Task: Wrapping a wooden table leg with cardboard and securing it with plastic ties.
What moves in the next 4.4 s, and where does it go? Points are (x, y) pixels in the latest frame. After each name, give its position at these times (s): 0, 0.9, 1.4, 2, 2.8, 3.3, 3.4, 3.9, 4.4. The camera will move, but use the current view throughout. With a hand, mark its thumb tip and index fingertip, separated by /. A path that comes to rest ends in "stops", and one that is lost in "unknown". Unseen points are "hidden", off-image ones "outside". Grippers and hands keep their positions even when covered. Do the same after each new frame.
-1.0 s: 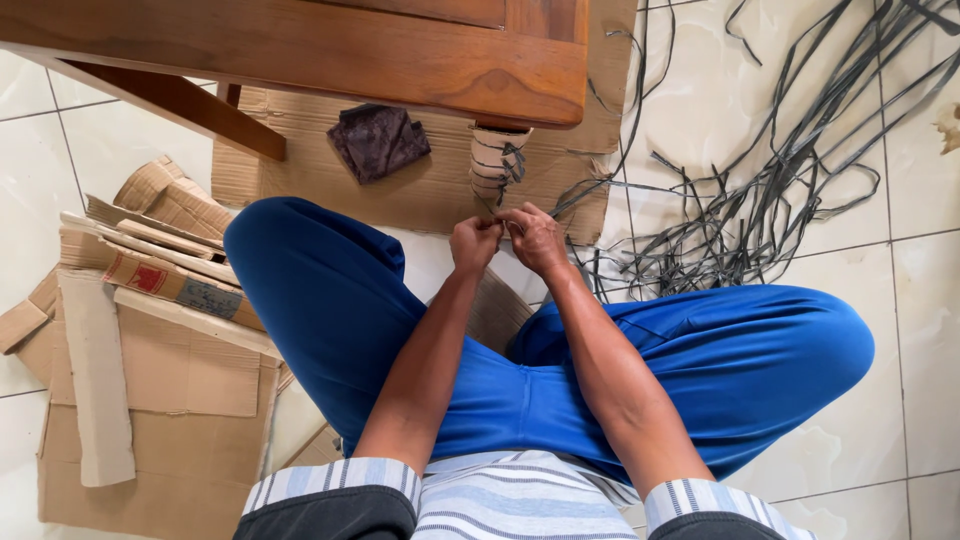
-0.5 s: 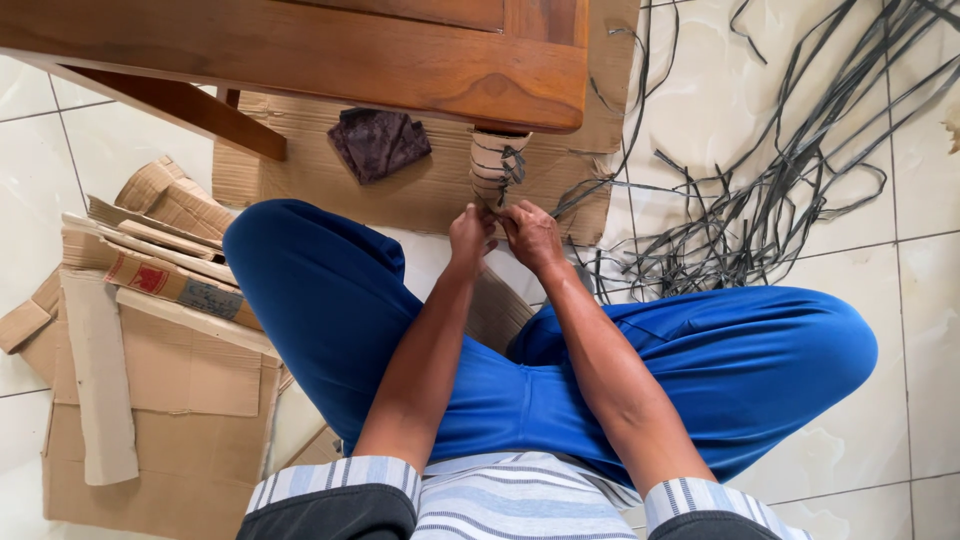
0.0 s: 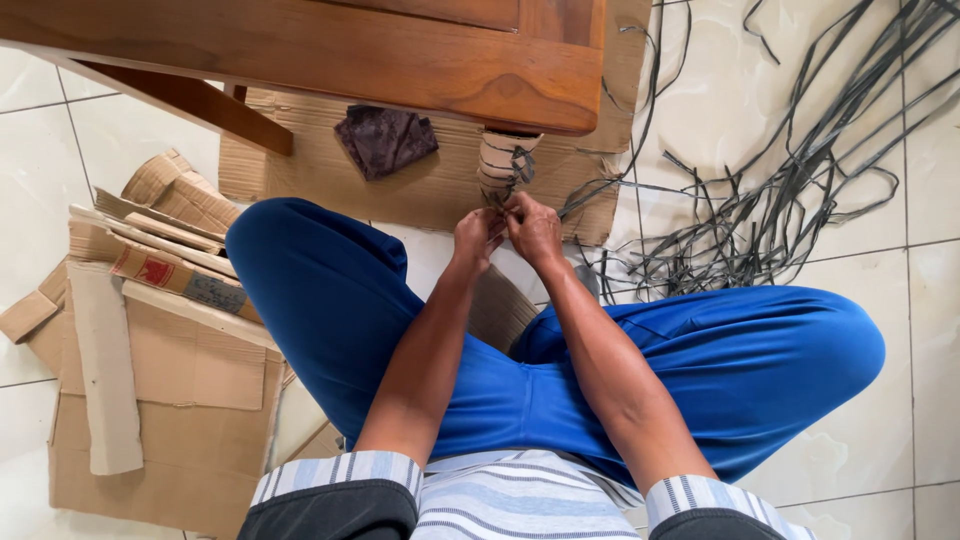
left hand: (494, 209)/(498, 210) (486, 226)/(485, 223) (481, 229)/(480, 227) (491, 224)/(491, 215) (494, 207)/(492, 219) (492, 210)/(484, 220) (489, 209)/(485, 220) (491, 215)/(484, 218) (493, 221)/(492, 225)
right hand: (506, 216)/(506, 210) (524, 204)/(527, 201) (529, 193)/(529, 191) (515, 205)/(512, 197) (501, 213)/(499, 203) stops

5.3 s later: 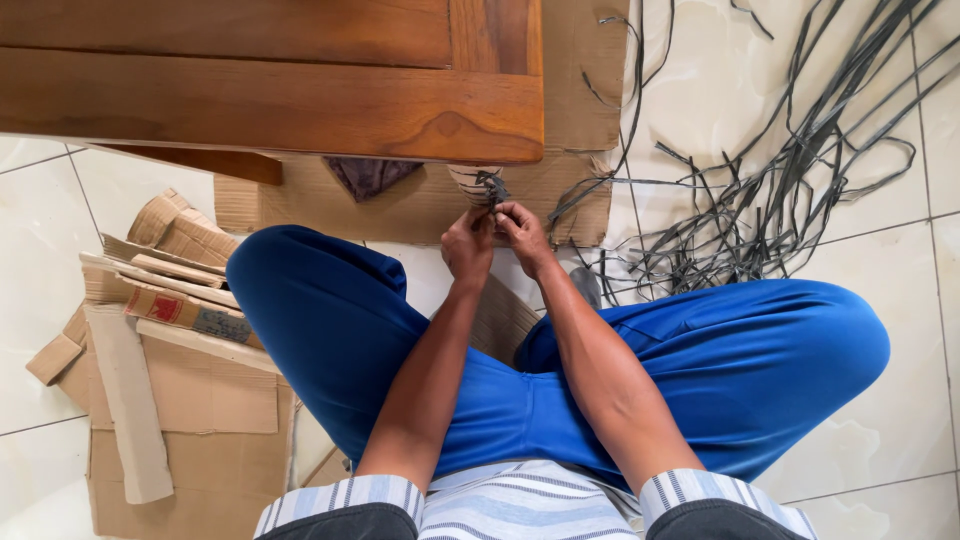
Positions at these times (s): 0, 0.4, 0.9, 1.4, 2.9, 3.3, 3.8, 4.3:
short black plastic tie: (492, 208) (491, 208) (496, 210) (492, 218) (474, 240) stops
long black plastic strip: (636, 116) (636, 116) (636, 116) (636, 116) hidden hidden (637, 124) (676, 176)
left hand: (488, 218)/(489, 215) (484, 214)/(484, 218) (480, 212)/(481, 210) (489, 214)/(482, 211) (122, 171)/(135, 143) outside (440, 225)/(440, 228) (548, 308)/(544, 292)
right hand: (496, 215)/(493, 208) (496, 217)/(498, 208) (507, 215)/(511, 217) (497, 228)/(499, 226) (508, 163)/(521, 96) (594, 142)/(548, 76) (583, 247)/(569, 222) (676, 310)/(681, 306)

